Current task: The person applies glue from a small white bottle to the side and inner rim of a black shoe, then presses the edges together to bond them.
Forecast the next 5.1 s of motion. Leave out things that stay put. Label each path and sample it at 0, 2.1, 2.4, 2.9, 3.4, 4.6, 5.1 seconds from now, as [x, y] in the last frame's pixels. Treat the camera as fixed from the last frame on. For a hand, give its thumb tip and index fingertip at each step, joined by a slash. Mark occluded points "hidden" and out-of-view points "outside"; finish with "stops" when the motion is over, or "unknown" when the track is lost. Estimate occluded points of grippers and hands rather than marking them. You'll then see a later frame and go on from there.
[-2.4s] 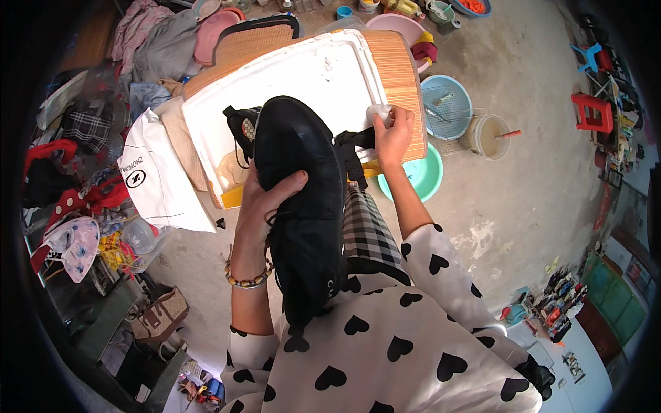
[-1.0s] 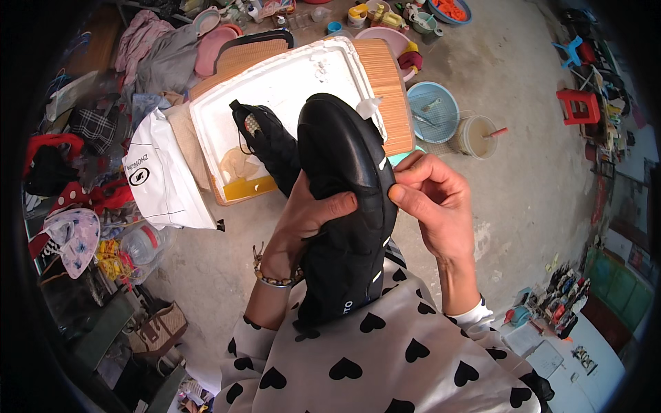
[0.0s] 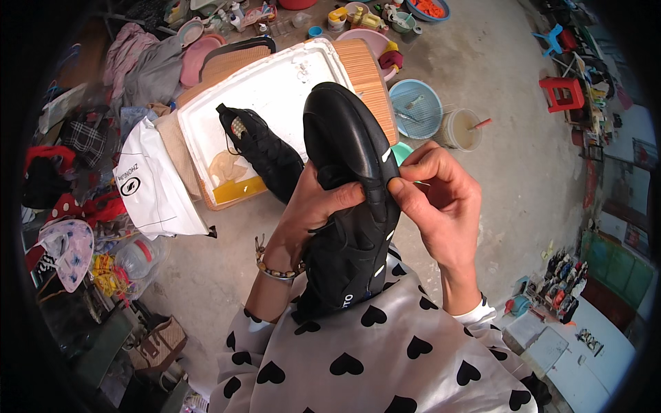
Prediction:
black lace-up shoe: [349, 196] [350, 202] [342, 188] [337, 183] [314, 181] [302, 194] [322, 174]
left hand: [369, 187]/[364, 145] [352, 247]/[371, 128] [329, 219]/[353, 118] [324, 216]/[347, 118] [313, 216]/[344, 123] [284, 223]/[331, 106] [297, 211]/[334, 94]
right hand: [393, 186]/[405, 183] [393, 252]/[416, 241] [455, 245]/[477, 197] [428, 260]/[406, 240] [404, 285]/[362, 262] [410, 270]/[368, 250] [397, 251]/[404, 182]

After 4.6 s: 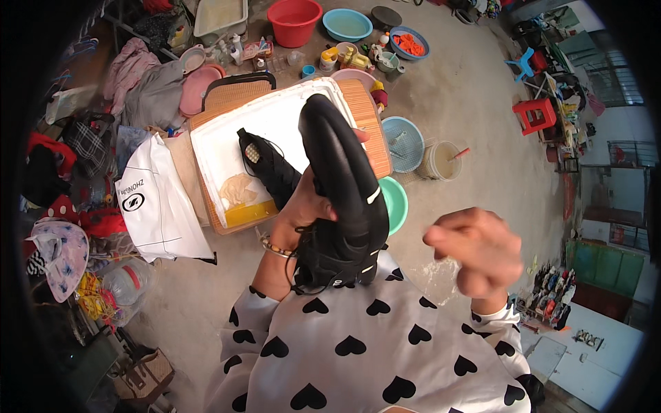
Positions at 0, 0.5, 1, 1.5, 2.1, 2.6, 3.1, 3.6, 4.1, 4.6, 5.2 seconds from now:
black lace-up shoe: [347, 196] [361, 182] [346, 149] [356, 154] [352, 147] [351, 144] [354, 153] [354, 164] [360, 168] [372, 168] [365, 169]
left hand: [342, 213]/[363, 132] [352, 204]/[364, 124] [331, 156]/[339, 81] [357, 145]/[352, 99] [359, 141]/[344, 86] [365, 142]/[337, 86] [367, 148]/[341, 92] [368, 158]/[343, 98] [373, 173]/[349, 105] [376, 172]/[354, 110] [370, 168]/[348, 109]
right hand: [442, 236]/[423, 213] [438, 214]/[439, 171] [461, 203]/[473, 154] [374, 171]/[409, 132] [378, 161]/[407, 131] [367, 158]/[406, 137] [367, 167]/[409, 154] [369, 180]/[410, 168] [376, 181]/[412, 171] [381, 188]/[423, 170] [378, 186]/[416, 169]

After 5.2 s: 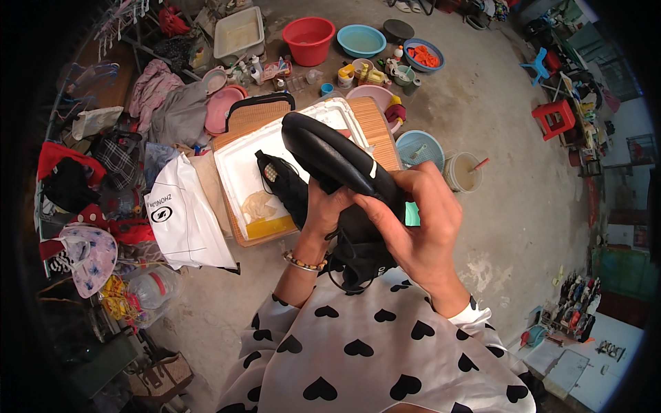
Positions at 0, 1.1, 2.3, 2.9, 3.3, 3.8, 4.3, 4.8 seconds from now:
black lace-up shoe: [353, 188] [380, 213] [398, 245] [399, 253] [359, 253] [326, 251] [338, 244] [366, 251]
small white glue bottle: hidden hidden [382, 159] [382, 159] [382, 159] [365, 155] [405, 139] [470, 181]
left hand: [358, 187]/[345, 133] [368, 184]/[366, 170] [401, 211]/[402, 206] [412, 217]/[411, 216] [370, 218]/[367, 216] [326, 218]/[323, 215] [357, 200]/[340, 205] [400, 204]/[385, 205]
right hand: [361, 203]/[394, 186] [410, 165]/[394, 169] [433, 204]/[455, 168] [446, 222]/[467, 180] [426, 188]/[432, 181] [360, 158]/[371, 153] [403, 144]/[409, 131] [459, 200]/[457, 173]

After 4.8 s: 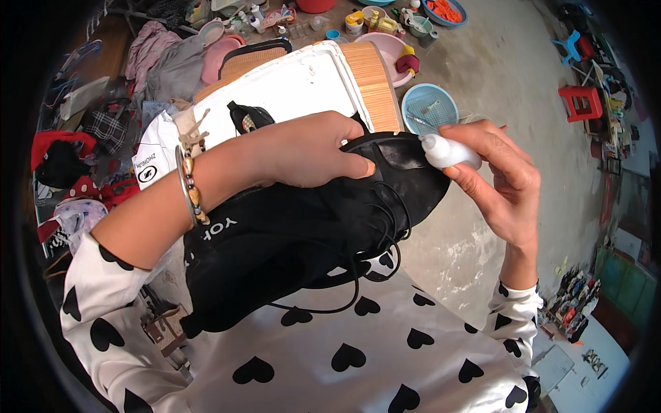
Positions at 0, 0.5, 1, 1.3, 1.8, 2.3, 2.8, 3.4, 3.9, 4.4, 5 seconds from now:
black lace-up shoe: [315, 227] [322, 239] [331, 246] [335, 246] [340, 248] [342, 251] [343, 254] [342, 257] [344, 259] [345, 263] [340, 267]
small white glue bottle: [450, 153] [464, 184] [469, 192] [476, 190] [481, 189] [478, 190] [479, 197] [475, 207] [480, 217] [482, 227] [476, 232]
left hand: [365, 170]/[348, 169] [387, 182]/[373, 177] [409, 187]/[394, 180] [414, 186]/[399, 176] [413, 185]/[398, 174] [412, 186]/[398, 175] [415, 192]/[397, 180] [414, 194]/[397, 183] [420, 198]/[395, 189] [418, 199]/[397, 190] [410, 202]/[391, 194]
right hand: [445, 175]/[445, 135] [460, 192]/[462, 165] [465, 200]/[470, 169] [469, 201]/[475, 171] [473, 206]/[477, 175] [473, 206]/[476, 176] [477, 211]/[479, 180] [476, 216]/[478, 184] [482, 219]/[484, 190] [481, 222]/[487, 193] [479, 218]/[480, 193]

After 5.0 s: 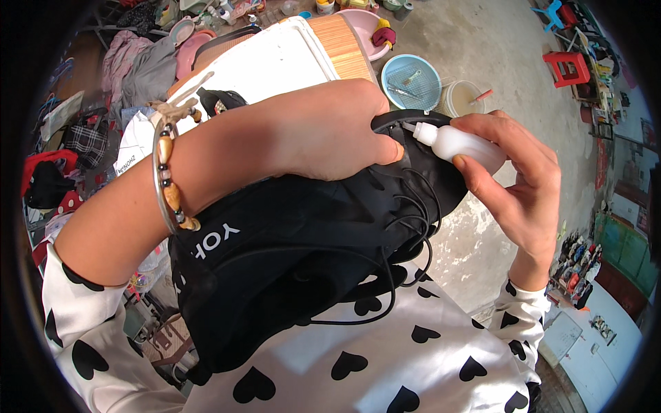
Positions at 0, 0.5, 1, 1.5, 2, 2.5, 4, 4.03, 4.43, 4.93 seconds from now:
black lace-up shoe: [315, 234] [315, 236] [321, 234] [331, 232] [351, 217] [351, 213] [218, 161] [218, 161] [224, 148] [294, 98]
small white glue bottle: [460, 145] [458, 149] [460, 152] [462, 152] [479, 152] [478, 102] [320, 82] stops
left hand: [386, 152]/[365, 147] [388, 152]/[365, 149] [390, 150]/[369, 145] [395, 146]/[374, 135] [403, 145]/[394, 138] [367, 159]/[356, 161] [203, 143]/[203, 137] [201, 142]/[202, 136] [209, 125]/[211, 120] [274, 73]/[272, 73]
right hand: [469, 160]/[464, 128] [463, 169]/[461, 135] [463, 174]/[461, 136] [457, 170]/[461, 135] [481, 166]/[481, 130] [484, 114]/[479, 83] [322, 85]/[329, 85] [322, 85]/[330, 86] [327, 85]/[335, 93] [311, 79]/[342, 30]

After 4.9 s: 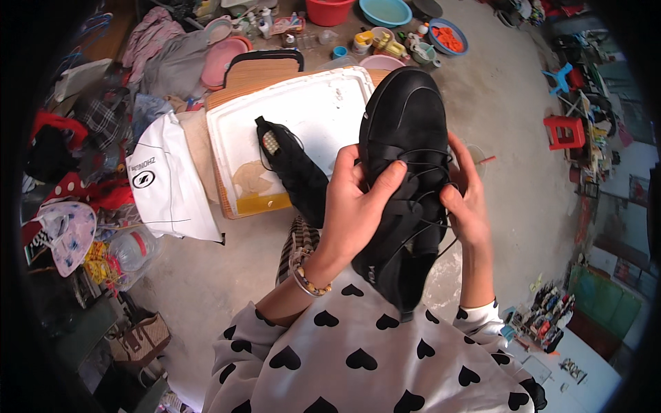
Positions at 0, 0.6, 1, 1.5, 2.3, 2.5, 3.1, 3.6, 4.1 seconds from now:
black lace-up shoe: [405, 191] [426, 225] [425, 229] [431, 229] [413, 236] [412, 242] [421, 238] [422, 236] [431, 231]
left hand: [399, 166]/[381, 154] [424, 192]/[401, 175] [436, 219]/[402, 174] [447, 236]/[409, 174] [427, 216]/[394, 175] [416, 220]/[391, 186] [424, 246]/[404, 191] [416, 230]/[396, 173] [429, 217]/[409, 157]
right hand: [436, 191]/[445, 134] [437, 207]/[458, 168] [434, 210]/[451, 177] [443, 211]/[450, 176] [425, 197]/[422, 192] [423, 205]/[416, 205] [430, 215]/[417, 197] [429, 220]/[449, 188] [446, 216]/[469, 185]

